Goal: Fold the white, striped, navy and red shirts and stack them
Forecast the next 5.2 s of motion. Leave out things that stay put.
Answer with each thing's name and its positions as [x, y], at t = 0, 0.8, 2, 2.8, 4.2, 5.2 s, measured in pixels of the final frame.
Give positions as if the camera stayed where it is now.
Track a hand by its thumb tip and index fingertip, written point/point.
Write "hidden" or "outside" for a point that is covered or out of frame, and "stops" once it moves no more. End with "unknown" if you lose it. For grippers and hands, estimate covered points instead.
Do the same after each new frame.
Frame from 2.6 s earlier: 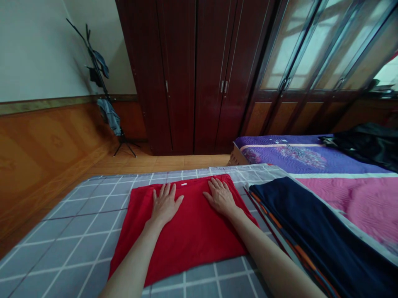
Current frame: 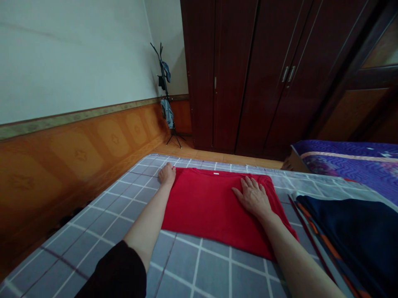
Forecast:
left hand: [174, 168]/[171, 168] [185, 202]/[185, 187] outside/[210, 245] [231, 264]/[235, 235] [199, 194]/[202, 183] [203, 195]/[202, 183]
right hand: [234, 189]/[242, 179] [234, 189]/[241, 180] [234, 188]/[241, 180] [234, 189]/[240, 181] [192, 213]/[198, 193] [252, 213]/[269, 201]

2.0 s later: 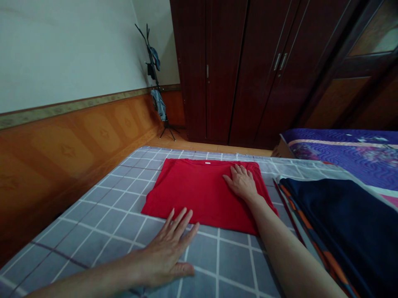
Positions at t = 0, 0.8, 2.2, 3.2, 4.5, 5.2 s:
left hand: [195, 275]/[201, 226] [219, 240]/[224, 216] [192, 183]/[195, 172] [195, 183]/[195, 172] stops
right hand: [225, 176]/[232, 168] [225, 176]/[231, 168] [184, 200]/[191, 182] [241, 196]/[256, 185] unknown

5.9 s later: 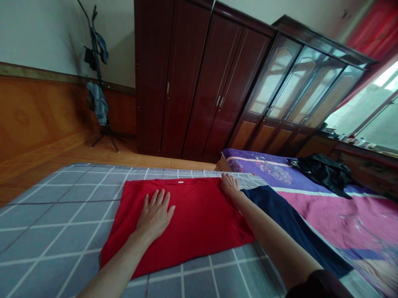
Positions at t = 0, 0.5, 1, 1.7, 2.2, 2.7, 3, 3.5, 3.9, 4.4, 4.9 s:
red shirt: [183, 220] [182, 218] [183, 218] [181, 218] [183, 215] [182, 215] [169, 220] [155, 219] [157, 217] stops
left hand: [172, 206]/[169, 193] [172, 206]/[168, 193] [161, 198]/[153, 187] [158, 198]/[151, 185] [155, 191]/[149, 181] [113, 182]/[114, 177] [125, 180]/[130, 183] [142, 193]/[141, 184] [145, 200]/[148, 181] [144, 188]/[144, 180] [146, 191]/[145, 183]
right hand: [219, 180]/[221, 175] [210, 187]/[215, 179] [209, 189]/[215, 179] [191, 195]/[194, 183] [226, 210]/[231, 208] [231, 211]/[231, 215] [199, 198]/[196, 198] [118, 258]/[113, 248] [134, 260]/[128, 260] [131, 264]/[127, 260] [131, 264]/[125, 262]

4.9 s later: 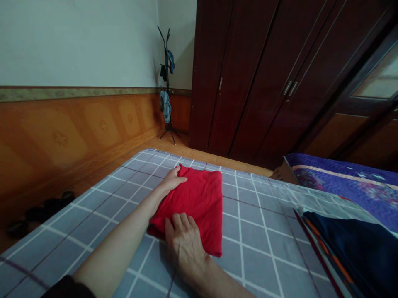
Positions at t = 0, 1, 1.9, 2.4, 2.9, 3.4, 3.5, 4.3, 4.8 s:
red shirt: [195, 204] [193, 206] [195, 207] [195, 208] [194, 209] [193, 210] [193, 210] [199, 231] [199, 220]
left hand: [188, 180]/[189, 173] [173, 184]/[173, 183] [158, 221]/[153, 225] [150, 230]/[155, 225] [142, 233]/[154, 226] [140, 232]/[149, 231] [138, 235]/[151, 229] [172, 269]/[174, 272] [175, 247]/[183, 244]
right hand: [170, 233]/[167, 228] [169, 236]/[164, 234] [221, 249]/[216, 254] [221, 253]/[218, 260] [224, 254]/[218, 260] [221, 255]/[217, 261] [221, 258]/[216, 262] [238, 290]/[225, 283] [186, 254]/[180, 233]

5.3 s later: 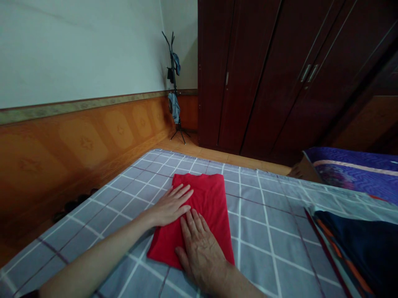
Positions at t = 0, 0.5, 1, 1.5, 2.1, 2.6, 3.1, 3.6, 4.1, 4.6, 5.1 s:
left hand: [186, 203]/[190, 188] [213, 198]/[218, 187] [225, 182]/[221, 168] [201, 177]/[198, 167] [192, 173]/[194, 169] [203, 180]/[209, 178] [200, 181]/[200, 174] [209, 180]/[210, 170] [195, 177]/[192, 169] [208, 193]/[205, 180] [196, 190]/[190, 177]
right hand: [177, 251]/[180, 219] [175, 250]/[180, 221] [176, 251]/[182, 219] [182, 243]/[188, 213] [192, 206]/[197, 188] [208, 194]/[213, 179] [197, 200]/[208, 184] [191, 209]/[196, 188] [204, 196]/[214, 182] [197, 207]/[198, 187] [203, 199]/[211, 184]

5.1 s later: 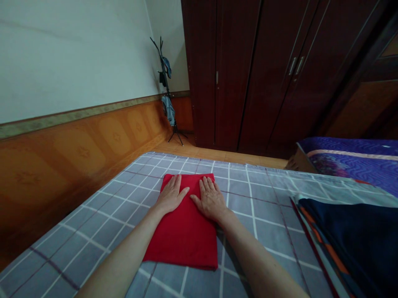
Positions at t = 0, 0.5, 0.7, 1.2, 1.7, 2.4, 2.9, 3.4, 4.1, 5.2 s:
left hand: [186, 188]/[181, 176] [169, 181]/[171, 176] [166, 179]/[167, 176] [189, 191]/[185, 178] [179, 185]/[175, 175] [188, 191]/[191, 177] [189, 191]/[188, 176] [186, 187]/[181, 176] [179, 212]/[177, 193] [168, 205]/[169, 192]
right hand: [191, 195]/[200, 181] [191, 195]/[200, 181] [191, 195]/[200, 181] [184, 202]/[192, 184] [195, 191]/[208, 177] [193, 189]/[194, 177] [192, 189]/[195, 177] [195, 188]/[203, 176] [184, 200]/[192, 185] [172, 209]/[185, 189]

